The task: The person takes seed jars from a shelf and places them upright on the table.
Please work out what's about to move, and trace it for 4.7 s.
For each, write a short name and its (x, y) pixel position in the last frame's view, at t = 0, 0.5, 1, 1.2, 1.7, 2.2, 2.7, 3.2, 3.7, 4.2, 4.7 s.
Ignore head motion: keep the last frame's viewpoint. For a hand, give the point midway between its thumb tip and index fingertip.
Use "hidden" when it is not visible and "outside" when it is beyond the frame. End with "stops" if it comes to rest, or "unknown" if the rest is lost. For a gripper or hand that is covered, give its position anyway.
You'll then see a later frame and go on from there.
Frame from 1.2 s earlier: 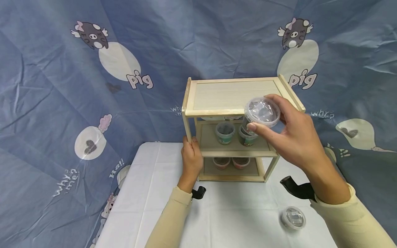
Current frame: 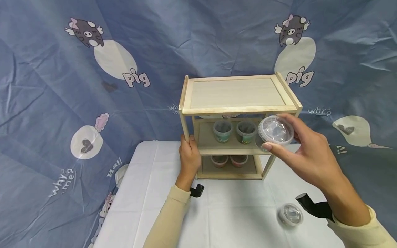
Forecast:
clear lidded seed jar: (274, 133) (275, 144) (273, 157) (273, 160) (273, 169) (270, 181) (271, 188) (271, 197) (269, 204) (268, 209) (267, 212)
right hand: (266, 133) (268, 142) (266, 154) (265, 158) (264, 167) (262, 178) (264, 185) (263, 193) (261, 200) (260, 205) (260, 209)

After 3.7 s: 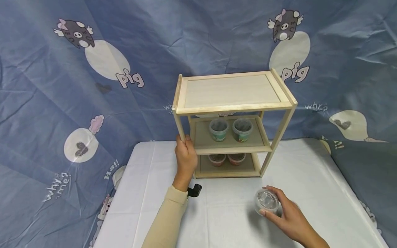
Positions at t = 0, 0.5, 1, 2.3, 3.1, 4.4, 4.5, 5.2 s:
clear lidded seed jar: (266, 202) (266, 207) (265, 210) (265, 215) stops
right hand: (258, 198) (258, 204) (258, 207) (258, 210) (258, 212) (250, 164) (250, 157) (242, 137)

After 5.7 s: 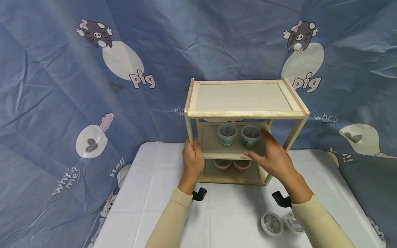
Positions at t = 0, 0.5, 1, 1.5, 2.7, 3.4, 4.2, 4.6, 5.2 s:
seed jar with dark green label: (251, 136) (251, 136) (251, 136) (250, 135) (252, 136) (253, 138) (257, 147) (256, 154) (254, 181)
right hand: (249, 139) (247, 133) (247, 131) (246, 130) (246, 132) (246, 135) (251, 145) (251, 152) (247, 179)

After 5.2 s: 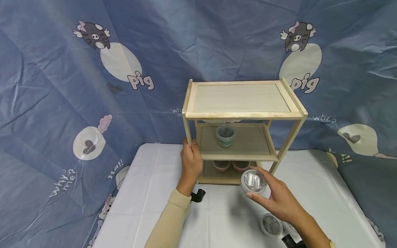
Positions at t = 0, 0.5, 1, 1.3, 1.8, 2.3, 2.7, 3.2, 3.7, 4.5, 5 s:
seed jar with dark green label: (253, 183) (249, 201) (249, 210) (246, 214) (245, 218) (245, 218) (244, 223) stops
right hand: (246, 180) (241, 198) (240, 207) (239, 210) (238, 215) (238, 215) (238, 218) (238, 220) stops

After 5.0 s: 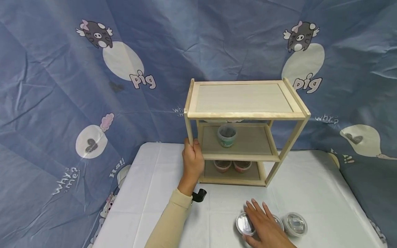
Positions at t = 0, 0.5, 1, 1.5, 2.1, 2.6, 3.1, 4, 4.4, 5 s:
right hand: (239, 223) (239, 219) (239, 213) (240, 204) (241, 200) (242, 196) (242, 186) (240, 178) (239, 172) (238, 167)

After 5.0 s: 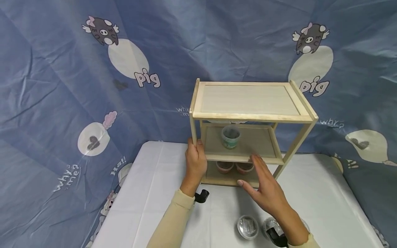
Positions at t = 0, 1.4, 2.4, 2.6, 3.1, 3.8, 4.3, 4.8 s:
seed jar with teal label: (231, 136) (231, 136) (231, 136) (231, 136) (231, 136) (230, 135) (232, 136) (241, 140)
right hand: (242, 169) (234, 156) (228, 142) (226, 138) (226, 133) (226, 133) (226, 132) (234, 138)

